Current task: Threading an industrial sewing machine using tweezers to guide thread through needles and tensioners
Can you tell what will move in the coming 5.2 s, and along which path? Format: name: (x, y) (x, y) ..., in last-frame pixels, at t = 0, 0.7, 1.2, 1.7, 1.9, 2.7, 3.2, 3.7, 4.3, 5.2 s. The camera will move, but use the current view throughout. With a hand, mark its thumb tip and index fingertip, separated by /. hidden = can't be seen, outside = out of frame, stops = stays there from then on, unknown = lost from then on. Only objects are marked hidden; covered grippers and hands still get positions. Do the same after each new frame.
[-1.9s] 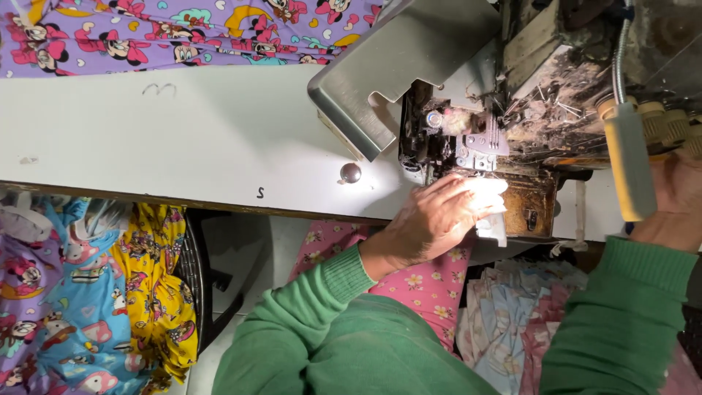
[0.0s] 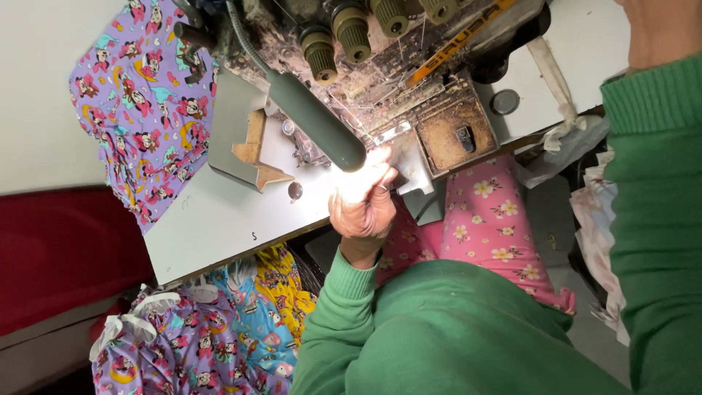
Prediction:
metal tweezers: hidden hidden (416, 177) (332, 147) (330, 150) (321, 140) (324, 126) (329, 131) hidden hidden
white sewing thread: hidden hidden (331, 139) (334, 143) (330, 144) (311, 152) (301, 169) (302, 165) (306, 164) (312, 133)
left hand: (387, 170)/(384, 167) (384, 184)/(379, 179) (370, 194)/(349, 189) (358, 191)/(352, 193) (352, 193)/(344, 191) (333, 203)/(334, 196) (318, 200)/(317, 193) (319, 197)/(318, 192) (324, 202)/(328, 196) (335, 188)/(337, 181)

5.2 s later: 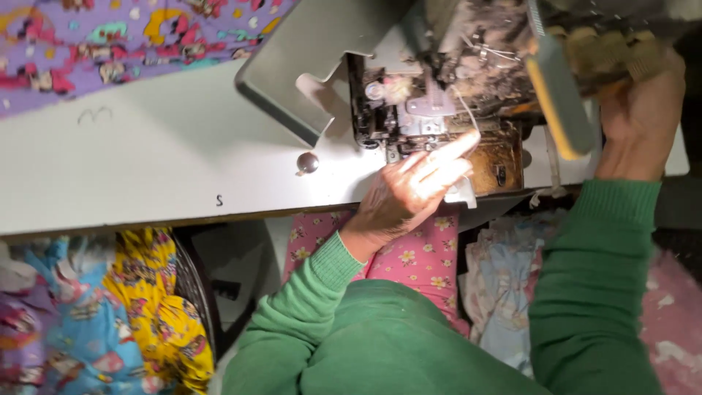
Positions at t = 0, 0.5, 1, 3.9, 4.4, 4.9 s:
white sewing thread: (466, 109) hidden hidden (466, 100) (457, 105) (443, 108)
left hand: (454, 171)/(466, 165) (505, 169)/(512, 167) (534, 162)/(536, 158) (495, 144)/(493, 148) (483, 150)/(478, 153) (456, 151)/(462, 149)

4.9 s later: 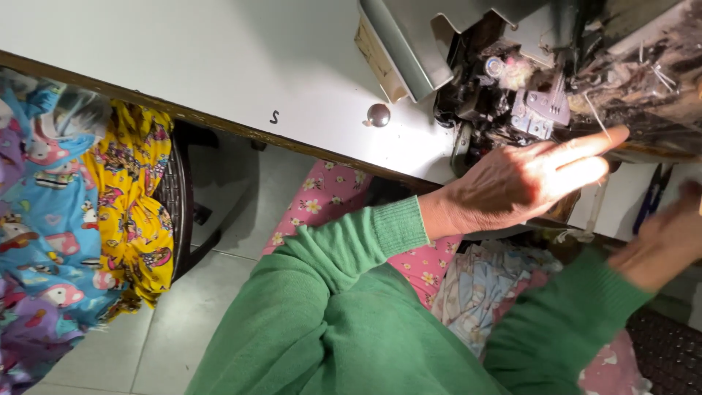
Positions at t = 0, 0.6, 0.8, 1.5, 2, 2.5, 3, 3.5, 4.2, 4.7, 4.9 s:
metal tweezers: hidden (605, 172) (601, 146) (599, 132) (596, 125) (610, 120) (629, 116) (634, 117) (646, 122) (657, 126) (659, 127)
white sewing thread: (597, 115) (581, 124) (583, 126) (583, 129) (576, 133) (582, 107) (598, 103) (606, 106) (620, 115) (622, 119) (628, 118)
left hand: (586, 165)/(592, 166) (559, 176)/(574, 175) (557, 175)/(569, 180) (558, 179)/(574, 177) (549, 202)/(558, 195) (517, 179)/(549, 174) (545, 110)/(581, 87) (575, 92)/(585, 97) (557, 107)/(584, 109) (574, 94)/(579, 110) (588, 92)/(587, 110)

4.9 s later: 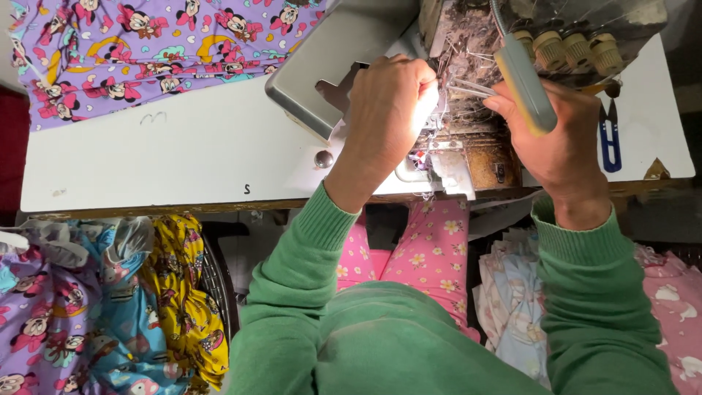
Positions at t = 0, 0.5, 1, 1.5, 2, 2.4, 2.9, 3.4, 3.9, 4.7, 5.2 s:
metal tweezers: (475, 90) (474, 91) (474, 97) (469, 105) (465, 102) (467, 98) (463, 94) (472, 92) (465, 104) (465, 95) (464, 91)
left hand: (414, 89)/(407, 103) (444, 108)/(427, 97) (434, 101)/(430, 102) (430, 103)/(427, 99) (431, 105)/(428, 100) (428, 105)/(426, 100) (423, 110)/(412, 87) (412, 97)/(418, 84) (409, 95)/(413, 92) (403, 97)/(407, 91) (401, 94)/(408, 95)
right hand: (486, 101)/(498, 91) (490, 101)/(495, 97) (498, 108)/(503, 109) (494, 112)/(496, 125) (488, 108)/(489, 120) (490, 103)/(493, 113) (484, 96)/(484, 107) (493, 98)/(497, 100) (490, 109)/(491, 119) (489, 98)/(490, 105) (486, 93)/(489, 97)

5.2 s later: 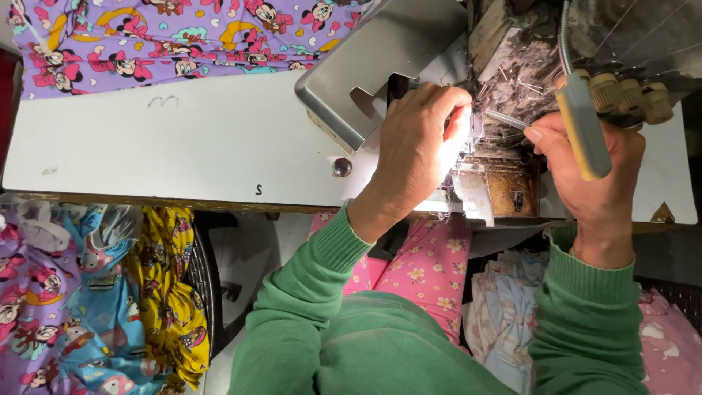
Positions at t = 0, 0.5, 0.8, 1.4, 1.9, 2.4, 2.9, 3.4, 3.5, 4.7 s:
metal tweezers: (509, 121) (516, 119) (520, 129) (514, 126) (508, 122) (508, 121) (520, 122) (532, 127) (535, 124) (538, 134)
white sewing thread: (482, 118) (485, 119) (485, 122) (480, 122) (477, 120) (480, 117) (489, 118) (500, 124) (504, 122) (508, 127)
left hand: (449, 117)/(459, 119) (454, 113)/(469, 101) (453, 114)/(463, 111) (447, 115)/(457, 113) (445, 117)/(452, 119) (453, 117)/(464, 110) (468, 116)/(480, 103) (489, 114)/(488, 115) (490, 112)/(490, 116) (482, 137)/(491, 125)
right hand: (532, 126)/(535, 130) (540, 127)/(543, 131) (548, 139)/(548, 146) (539, 135)/(543, 143) (534, 132)/(535, 136) (531, 125)/(534, 132) (543, 128)/(549, 139) (561, 135)/(569, 153) (577, 140)/(583, 161) (597, 154)/(574, 158)

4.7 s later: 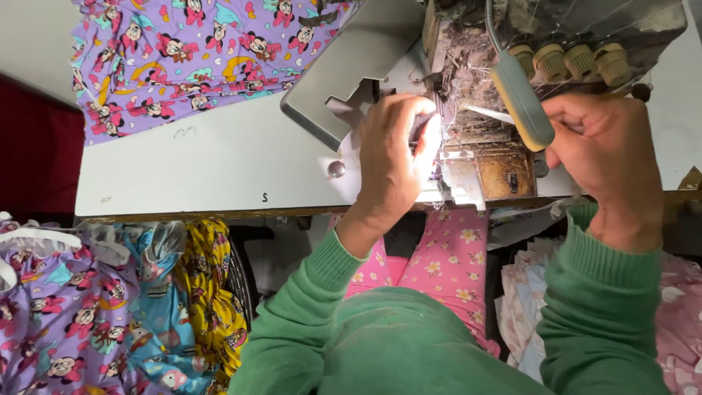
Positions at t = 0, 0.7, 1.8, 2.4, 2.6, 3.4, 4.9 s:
metal tweezers: (491, 113) (479, 116) (465, 112) (462, 108) (466, 108) (474, 109) (488, 108)
white sewing thread: (454, 111) (444, 108) (432, 108) (433, 106) (438, 104) (446, 104) (450, 100)
left hand: (428, 123)/(430, 112) (412, 125)/(417, 125) (400, 123)/(406, 127) (411, 108)/(412, 96) (418, 104)/(419, 94) (430, 103)/(429, 110) (428, 103)/(434, 102)
right hand: (551, 124)/(529, 131) (503, 125)/(503, 137) (487, 120)/(485, 131) (481, 111)/(483, 118) (484, 112)/(487, 119) (494, 114)/(502, 116) (517, 117)/(532, 131)

